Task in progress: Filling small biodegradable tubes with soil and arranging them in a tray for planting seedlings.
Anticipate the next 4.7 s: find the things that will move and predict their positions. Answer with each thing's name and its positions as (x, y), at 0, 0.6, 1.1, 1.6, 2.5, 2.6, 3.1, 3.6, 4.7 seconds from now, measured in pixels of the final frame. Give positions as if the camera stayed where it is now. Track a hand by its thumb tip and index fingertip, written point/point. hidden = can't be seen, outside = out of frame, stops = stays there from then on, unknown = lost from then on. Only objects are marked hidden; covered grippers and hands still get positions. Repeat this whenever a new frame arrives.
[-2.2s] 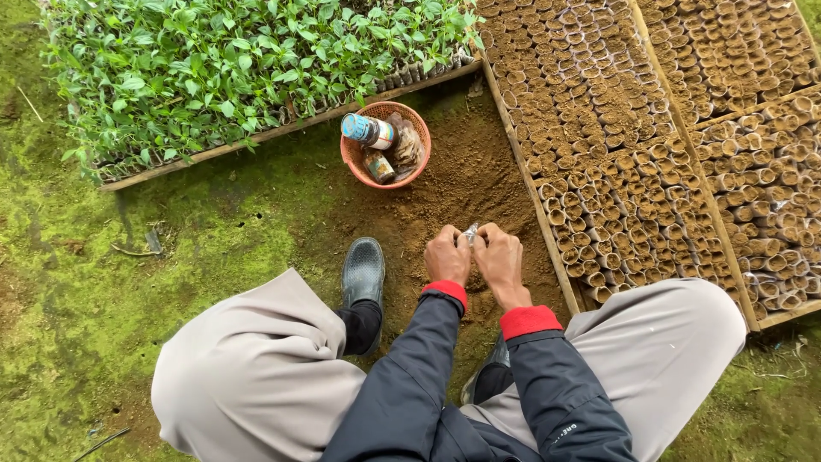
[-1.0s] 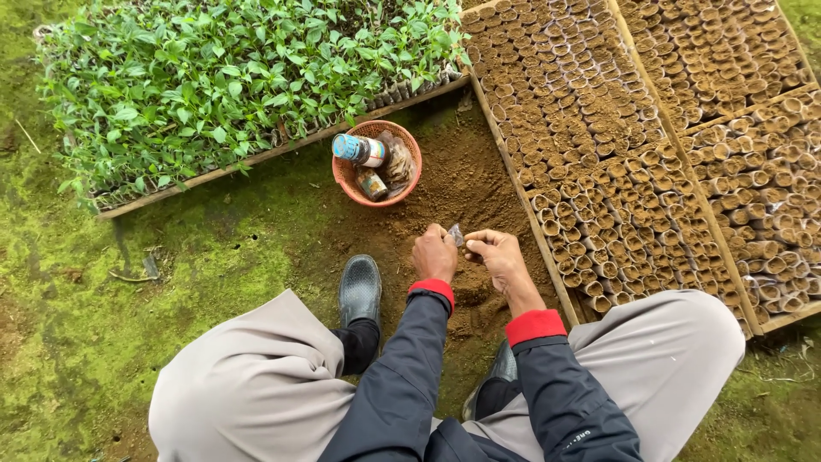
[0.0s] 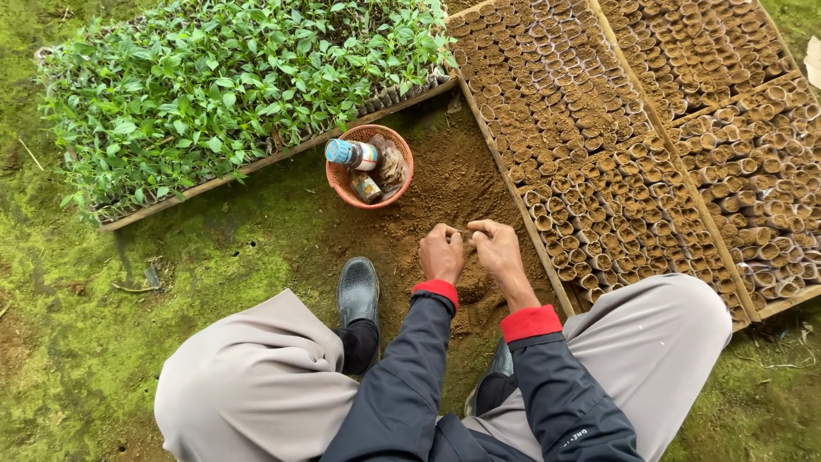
left hand: (456, 238)/(459, 239) (459, 238)/(464, 234) (464, 235)/(468, 223) (452, 230)/(458, 226) (435, 229)/(447, 227) (435, 228)/(447, 225) (438, 220)/(450, 217) (442, 219)/(453, 217) (444, 217)/(455, 215)
right hand: (476, 237)/(468, 224) (472, 246)/(466, 239) (472, 235)/(474, 236) (462, 250)/(458, 240) (468, 271)/(476, 265) (473, 277)/(475, 271) (475, 218)/(476, 212) (463, 218)/(459, 211) (464, 220)/(455, 212)

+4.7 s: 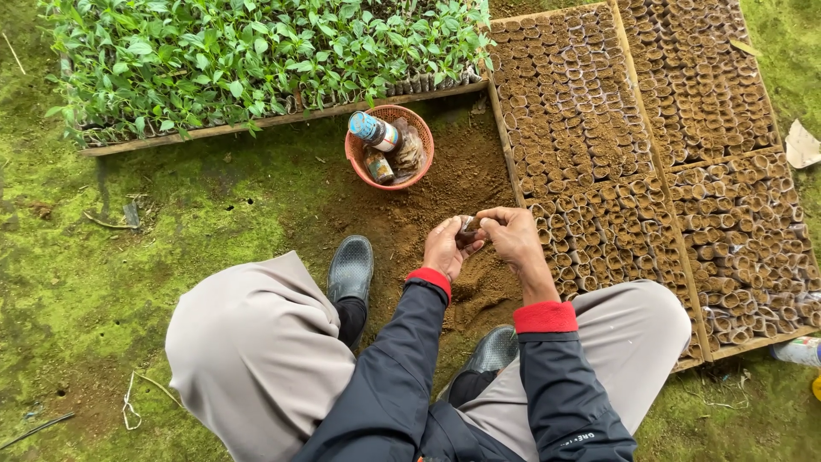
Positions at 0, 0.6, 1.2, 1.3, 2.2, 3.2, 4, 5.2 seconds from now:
small translucent planting tube: (467, 231) (466, 232) (467, 229) (463, 229) (455, 219) (468, 219) (455, 221) (465, 216)
left hand: (455, 216)/(466, 217) (458, 215)/(466, 218) (457, 220)/(465, 217) (456, 218)/(464, 215) (442, 211)/(453, 207) (456, 210)/(466, 204) (441, 214)/(453, 209) (452, 207)/(460, 205)
right hand: (485, 223)/(477, 213) (471, 238)/(468, 231) (477, 228)/(476, 223) (489, 223)/(489, 217) (462, 259)/(463, 254) (484, 213)/(480, 204) (460, 264)/(464, 255) (479, 211)/(471, 203)

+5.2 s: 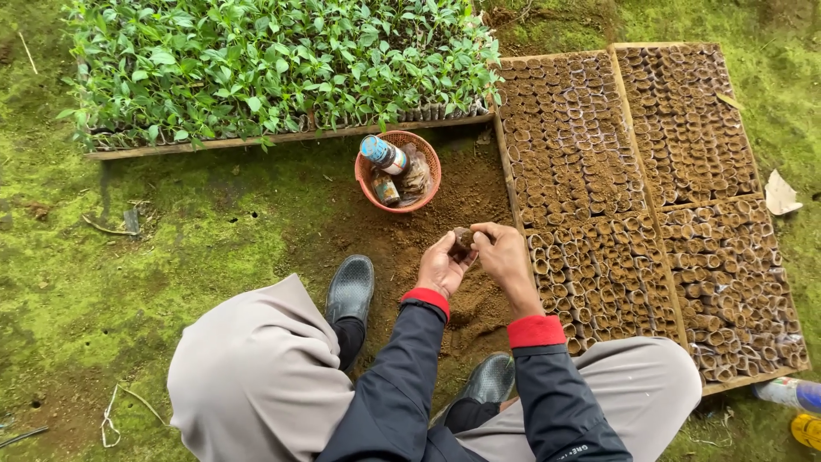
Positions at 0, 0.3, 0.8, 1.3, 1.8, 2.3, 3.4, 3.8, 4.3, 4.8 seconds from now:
small translucent planting tube: (463, 240) (463, 240) (455, 242) (450, 240) (455, 242) (469, 258) (577, 355) (567, 351) (572, 348) (555, 339)
left hand: (450, 231)/(458, 229) (449, 230)/(460, 229) (439, 233)/(452, 232) (435, 231)/(444, 229) (440, 230)/(448, 224) (455, 242)/(464, 239) (550, 342)/(537, 345) (563, 342)/(547, 343) (524, 314)/(516, 320) (422, 270)/(417, 262)
right hand: (479, 236)/(471, 228) (474, 235)/(479, 225) (469, 252)/(473, 248) (450, 291)/(444, 290) (459, 238)/(464, 225) (469, 250)/(472, 240) (565, 352)/(563, 348) (559, 345)/(561, 343) (563, 343)/(569, 343) (478, 297)/(477, 292)

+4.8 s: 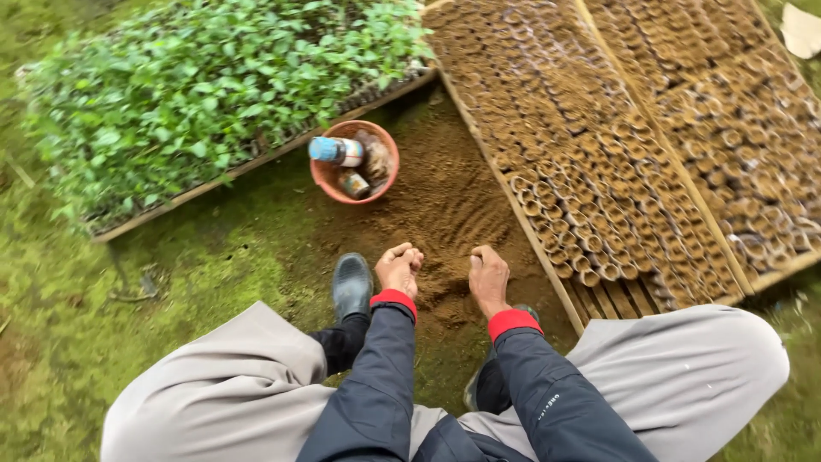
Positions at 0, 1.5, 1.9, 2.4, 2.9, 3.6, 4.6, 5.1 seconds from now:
small translucent planting tube: hidden (391, 175) (442, 202) (461, 223) (457, 228) (456, 231) stops
left hand: (411, 251)/(406, 245) (393, 210)/(399, 208) (434, 204)/(440, 209) (449, 223)/(455, 221) (446, 222)/(449, 225) (446, 229)/(447, 231) (457, 239)/(443, 224) (452, 244)/(451, 248)
right hand: (474, 258)/(472, 254) (397, 178)/(397, 176) (447, 205)/(447, 208) (466, 226)/(466, 230) (465, 236)/(464, 235) (467, 233)/(468, 232) (467, 235)/(465, 239) (462, 241)/(463, 243)

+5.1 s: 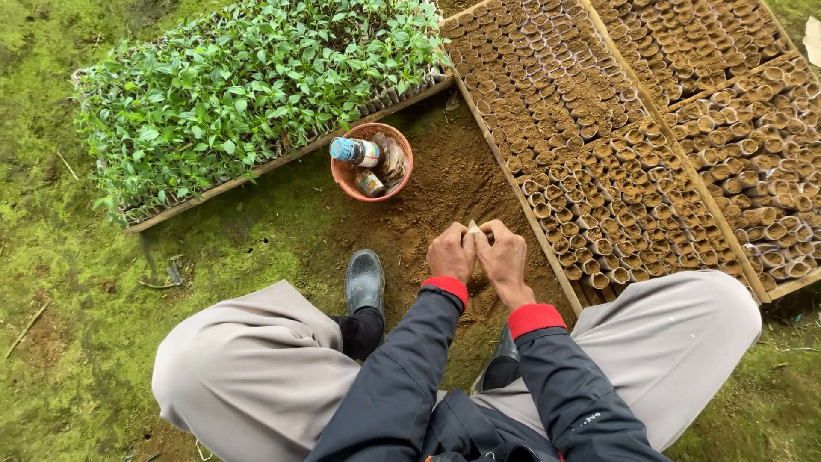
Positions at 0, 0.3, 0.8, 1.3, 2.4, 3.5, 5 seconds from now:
small translucent planting tube: (472, 230) (469, 232) (451, 228) (447, 225) (458, 224) (456, 238) (469, 209)
left hand: (468, 236)/(466, 240) (466, 237)/(461, 241) (447, 229)/(444, 235) (443, 227)/(442, 233) (454, 229)/(456, 232) (447, 232)/(453, 234) (457, 198)/(468, 194)
right hand: (477, 233)/(477, 234) (477, 233)/(478, 236) (461, 275)/(494, 257) (466, 243)/(467, 239) (475, 228)/(469, 218) (464, 244)/(459, 241) (483, 239)/(506, 220)

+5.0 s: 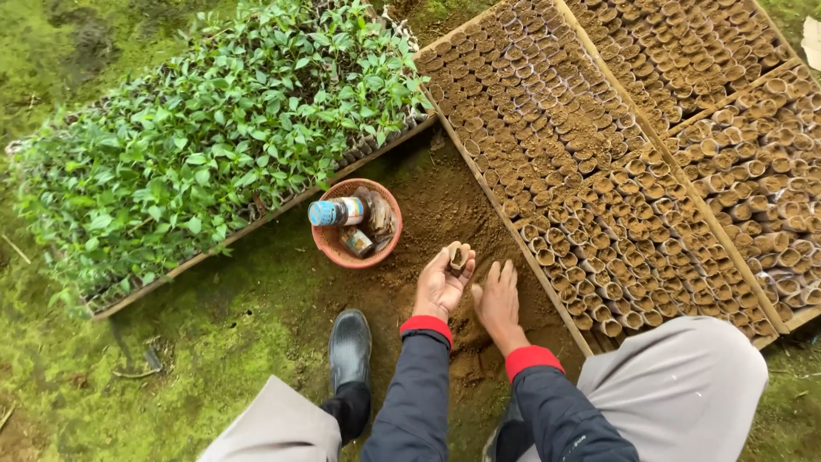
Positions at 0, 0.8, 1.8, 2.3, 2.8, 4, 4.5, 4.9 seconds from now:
small translucent planting tube: (458, 259) (468, 220) (478, 232) (478, 229) (478, 228) (479, 234) (478, 240) (477, 227)
left hand: (443, 249)/(454, 243) (459, 207)/(473, 206) (468, 221)/(481, 218) (466, 215)/(481, 214) (466, 215)/(480, 215) (472, 224)/(484, 224) (464, 231)/(475, 234) (464, 229)/(475, 229)
right hand: (475, 286)/(497, 264) (453, 290)/(472, 284) (459, 310)/(469, 298) (498, 242)/(498, 235) (495, 226)/(491, 218) (479, 239)/(477, 234) stops

